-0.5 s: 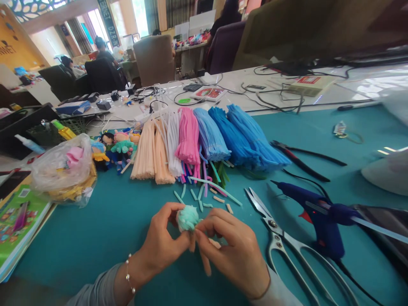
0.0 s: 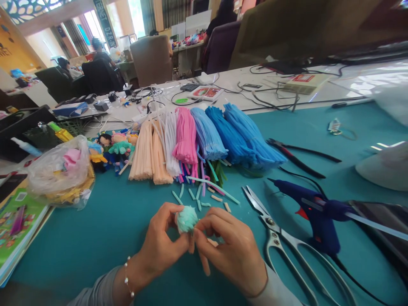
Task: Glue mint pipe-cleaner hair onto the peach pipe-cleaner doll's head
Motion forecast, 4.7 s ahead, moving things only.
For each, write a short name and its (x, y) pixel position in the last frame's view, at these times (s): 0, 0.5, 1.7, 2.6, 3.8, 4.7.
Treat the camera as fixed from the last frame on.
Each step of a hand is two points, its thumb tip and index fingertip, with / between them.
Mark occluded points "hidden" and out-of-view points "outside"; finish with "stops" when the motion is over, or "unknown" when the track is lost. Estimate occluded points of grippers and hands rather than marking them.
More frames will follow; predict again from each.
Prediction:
left hand: (192, 230)/(185, 212) (191, 230)/(187, 214) (183, 223)/(185, 213) (178, 220)/(182, 213) stops
right hand: (203, 224)/(202, 241) (201, 225)/(199, 243) (195, 222)/(196, 238) (199, 227)/(197, 239) (196, 230)/(194, 242) (206, 222)/(196, 210)

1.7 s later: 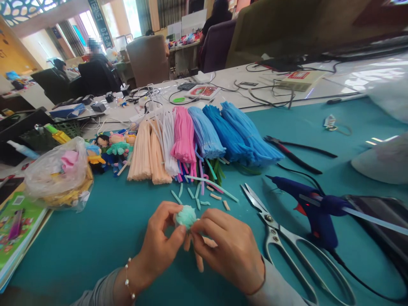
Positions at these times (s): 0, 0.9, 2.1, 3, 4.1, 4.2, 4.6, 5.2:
right hand: (194, 221)/(195, 237) (198, 226)/(196, 238) (195, 229)/(193, 242) (205, 220)/(194, 209) (199, 218)/(190, 209) (199, 219)/(190, 210) (199, 220)/(191, 211) (198, 222)/(190, 210)

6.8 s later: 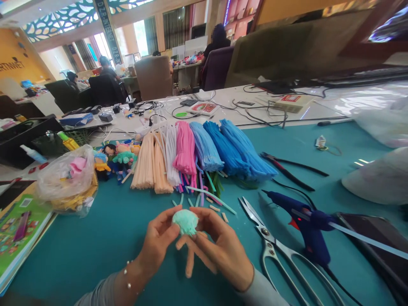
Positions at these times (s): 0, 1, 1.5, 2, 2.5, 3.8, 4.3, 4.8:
peach pipe-cleaner doll with mint hair: (188, 232) (189, 228) (187, 232) (159, 212) (177, 224) (190, 246) (190, 250) (189, 250)
short mint pipe-cleaner piece: hidden hidden hidden (206, 216) hidden (201, 237) (199, 239) (199, 242)
left hand: (178, 223)/(181, 208) (178, 222)/(183, 209) (184, 242)/(183, 216) (151, 207)/(156, 194) (176, 230)/(170, 209) (185, 256)/(194, 237) (184, 262)/(193, 243) (186, 263)/(188, 242)
right hand: (189, 226)/(188, 212) (191, 226)/(191, 210) (212, 230)/(201, 207) (226, 202)/(226, 205) (210, 215)/(207, 222) (209, 240)/(202, 248) (213, 244)/(200, 246) (211, 244)/(200, 247)

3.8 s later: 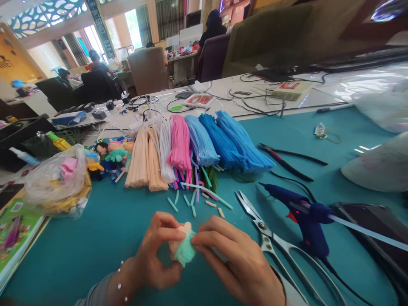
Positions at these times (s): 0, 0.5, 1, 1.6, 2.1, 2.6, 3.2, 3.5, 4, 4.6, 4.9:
left hand: (179, 254)/(187, 236) (177, 261)/(185, 242) (180, 262)/(181, 241) (180, 262)/(185, 240) (181, 263)/(184, 237) (183, 265)/(184, 240) (184, 269)/(186, 241) (180, 265)/(183, 232) (184, 269)/(186, 239) (184, 269)/(185, 243) (185, 269)/(187, 246)
right hand: (201, 239)/(194, 247) (205, 243)/(192, 246) (204, 243)/(192, 247) (208, 239)/(198, 246) (204, 241)/(194, 249) (206, 243)/(194, 244) (201, 238)/(198, 246) (206, 235)/(201, 245) (206, 247)/(192, 254) (201, 246)/(196, 257) (204, 248)/(197, 259)

